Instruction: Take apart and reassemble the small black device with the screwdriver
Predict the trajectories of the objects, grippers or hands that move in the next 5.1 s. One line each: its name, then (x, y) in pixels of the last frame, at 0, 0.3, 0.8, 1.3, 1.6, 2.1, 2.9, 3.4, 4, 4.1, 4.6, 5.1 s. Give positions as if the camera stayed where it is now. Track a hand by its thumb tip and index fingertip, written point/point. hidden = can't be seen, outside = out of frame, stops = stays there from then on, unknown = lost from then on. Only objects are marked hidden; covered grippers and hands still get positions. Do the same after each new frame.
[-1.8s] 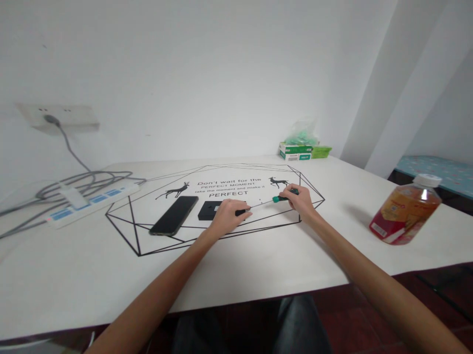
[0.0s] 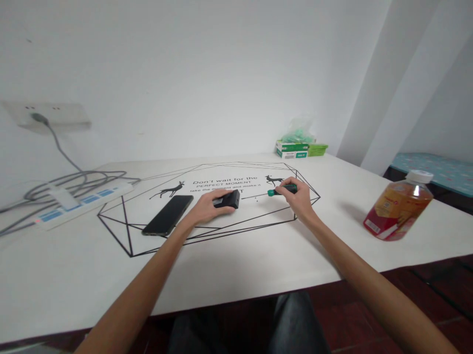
green and black screwdriver: (278, 191) (275, 193) (273, 194) (273, 199) (271, 205) stops
small black box-shaped device: (224, 201) (225, 202) (225, 202) (224, 206) (221, 209) stops
right hand: (277, 187)/(281, 191) (274, 189)/(278, 193) (272, 191)/(277, 193) (272, 197)/(277, 196) (270, 199)/(281, 208) (268, 203)/(279, 208) (269, 202)/(279, 209) (268, 206)/(276, 208) (268, 204)/(277, 205) (269, 201)/(279, 209) stops

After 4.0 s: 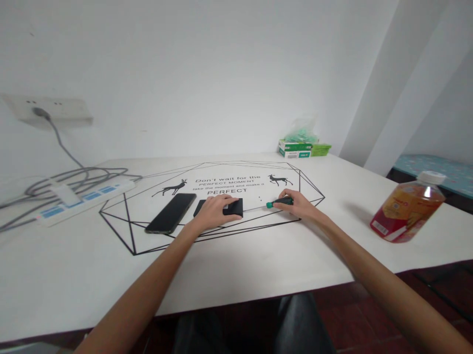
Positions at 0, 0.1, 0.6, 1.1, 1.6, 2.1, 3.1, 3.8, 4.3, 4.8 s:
green and black screwdriver: (275, 204) (274, 204) (275, 205) (275, 207) (274, 206) (274, 206) (276, 206) (290, 194) stops
small black box-shaped device: (222, 207) (222, 208) (222, 208) (222, 207) (222, 208) (223, 207) (223, 207) (224, 208) (227, 209) (233, 211)
left hand: (241, 217)/(239, 201) (241, 217)/(239, 201) (241, 217)/(239, 201) (241, 217)/(239, 201) (241, 217)/(239, 201) (241, 217)/(239, 201) (242, 216)/(239, 200) (228, 215)/(227, 201) (229, 197)/(227, 187) (220, 217)/(243, 206)
right hand: (273, 203)/(281, 204) (274, 200)/(284, 209) (274, 203)/(281, 209) (274, 204)/(283, 210) (273, 208)/(279, 207) (274, 208)/(279, 208) (274, 210)/(282, 209) (288, 189)/(296, 200) stops

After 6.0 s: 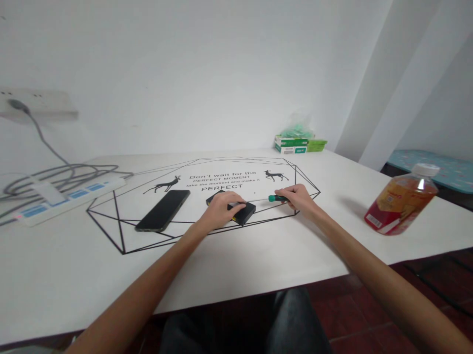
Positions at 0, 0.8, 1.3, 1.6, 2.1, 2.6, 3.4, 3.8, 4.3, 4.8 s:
small black box-shaped device: (235, 208) (235, 208) (235, 209) (232, 207) (230, 199) (230, 200) (224, 205) stops
left hand: (245, 205)/(246, 206) (244, 204)/(245, 207) (247, 232)/(249, 199) (246, 225)/(244, 200) (243, 208)/(239, 190) (244, 209)/(240, 190) (243, 220)/(237, 198) (244, 224)/(237, 200) unknown
right hand: (275, 191)/(284, 201) (274, 191)/(282, 202) (278, 186)/(285, 199) (281, 184)/(289, 196) (280, 184)/(286, 195) (280, 185)/(287, 196) (274, 200)/(281, 197) stops

